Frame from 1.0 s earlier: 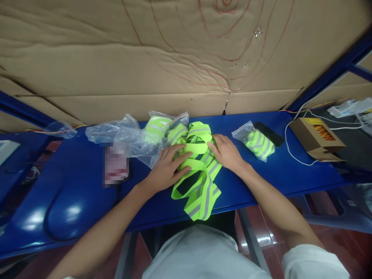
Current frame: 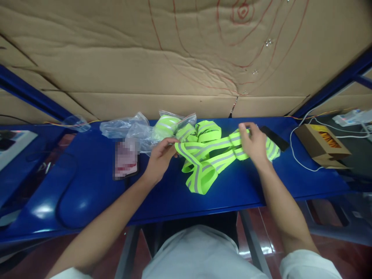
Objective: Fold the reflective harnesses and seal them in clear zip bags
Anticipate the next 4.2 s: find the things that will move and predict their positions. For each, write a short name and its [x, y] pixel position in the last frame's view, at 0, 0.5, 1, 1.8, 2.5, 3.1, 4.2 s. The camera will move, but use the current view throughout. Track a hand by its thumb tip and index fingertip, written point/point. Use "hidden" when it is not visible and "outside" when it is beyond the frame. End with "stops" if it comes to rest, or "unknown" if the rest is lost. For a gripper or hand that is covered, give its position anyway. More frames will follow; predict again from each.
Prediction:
neon yellow reflective harness with black buckle: [208, 159] [207, 162] [198, 167] [196, 161] [202, 147] [206, 145] [205, 150]
left hand: [181, 146]/[180, 146] [193, 162]/[196, 164] [205, 178]/[205, 163] [191, 155]/[187, 147] [196, 130]/[193, 120] [208, 129]/[212, 114] [205, 124]/[207, 109]
right hand: [239, 124]/[238, 128] [230, 132]/[217, 137] [203, 168]/[205, 139] [200, 167]/[200, 148] [217, 127]/[216, 117] [215, 104]/[214, 96] [219, 116]/[204, 100]

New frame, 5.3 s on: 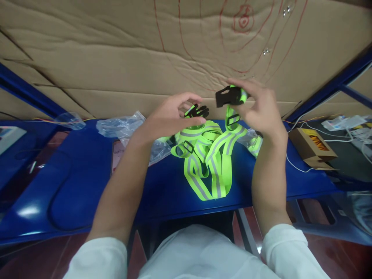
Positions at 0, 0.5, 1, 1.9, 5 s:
neon yellow reflective harness with black buckle: [209, 153] [204, 145] [207, 139] [205, 150] hidden
left hand: [205, 122]/[204, 104] [60, 36]/[68, 24] [72, 73]/[76, 74] [136, 87]/[119, 72] unknown
right hand: [232, 105]/[225, 83] outside/[371, 61] unknown

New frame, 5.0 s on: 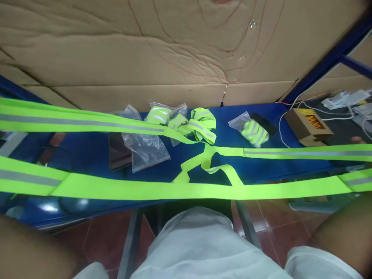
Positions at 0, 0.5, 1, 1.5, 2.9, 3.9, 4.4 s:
neon yellow reflective harness with black buckle: hidden [203, 173] [199, 171] [197, 169] [199, 169] [188, 131] [183, 129]

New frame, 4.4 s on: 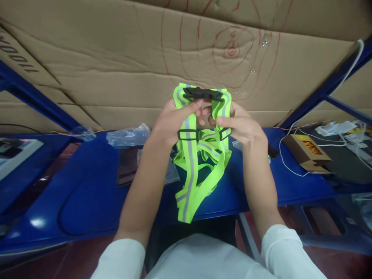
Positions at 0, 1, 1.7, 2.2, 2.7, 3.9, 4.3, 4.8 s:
neon yellow reflective harness with black buckle: [199, 151] [199, 153] [216, 136] [211, 144] [204, 142] [207, 146] [221, 134] [209, 141]
left hand: [210, 99]/[200, 109] [220, 121]/[216, 111] [235, 137]/[233, 126] [225, 141]/[224, 131] [221, 139]/[222, 133] [224, 139]/[222, 137] [232, 148]/[243, 142] [227, 153]/[231, 156]
right hand: [211, 119]/[209, 113] [209, 105]/[205, 99] [232, 83]/[233, 101] [218, 103]/[218, 112] [203, 131]/[213, 124] [205, 133]/[200, 114] [219, 104]/[224, 104] [211, 111]/[208, 116]

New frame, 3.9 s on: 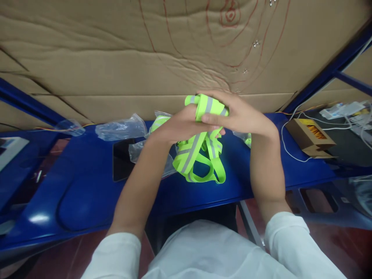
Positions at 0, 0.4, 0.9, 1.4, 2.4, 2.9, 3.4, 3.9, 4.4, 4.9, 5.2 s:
neon yellow reflective harness with black buckle: [205, 136] [220, 121] [206, 129] [201, 128] [207, 139] [214, 131] [213, 129] [218, 122] [239, 91] [246, 82] [243, 83]
left hand: [224, 126]/[221, 125] [233, 136]/[245, 128] [227, 142]/[231, 146] [222, 135]/[217, 139] [216, 140]/[231, 133] [227, 133]/[226, 126] [226, 128]/[226, 116] [222, 124]/[231, 121] [228, 122]/[218, 89] [221, 108]/[219, 109] [221, 109]/[220, 98]
right hand: [201, 120]/[195, 98] [217, 83]/[223, 84] [207, 92]/[205, 101] [194, 125]/[189, 101] [213, 125]/[205, 99] [216, 84]/[217, 98] [216, 85]/[214, 91] [215, 104]/[223, 78] [238, 80]/[261, 51] [242, 74]/[261, 44] [237, 77]/[260, 52]

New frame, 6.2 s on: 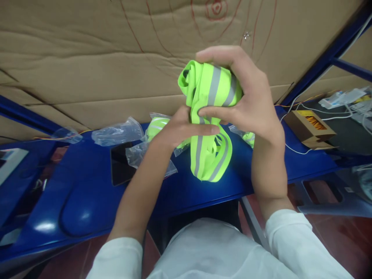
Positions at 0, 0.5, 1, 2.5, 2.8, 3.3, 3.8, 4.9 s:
neon yellow reflective harness with black buckle: [210, 109] [204, 123] [197, 129] [208, 97] [199, 92] [195, 98] [194, 107] [189, 92]
left hand: [221, 130]/[220, 106] [220, 134]/[219, 125] [212, 137]/[212, 118] [224, 128]/[216, 122] [218, 122]/[209, 112] [209, 132]/[197, 133] [185, 95]/[182, 87] [199, 96]/[191, 59]
right hand: [201, 112]/[191, 63] [198, 96]/[201, 88] [191, 132]/[182, 97] [207, 64]/[194, 83] [214, 66]/[200, 61] [202, 135]/[182, 79] [207, 113]/[212, 113] [188, 116]/[181, 88]

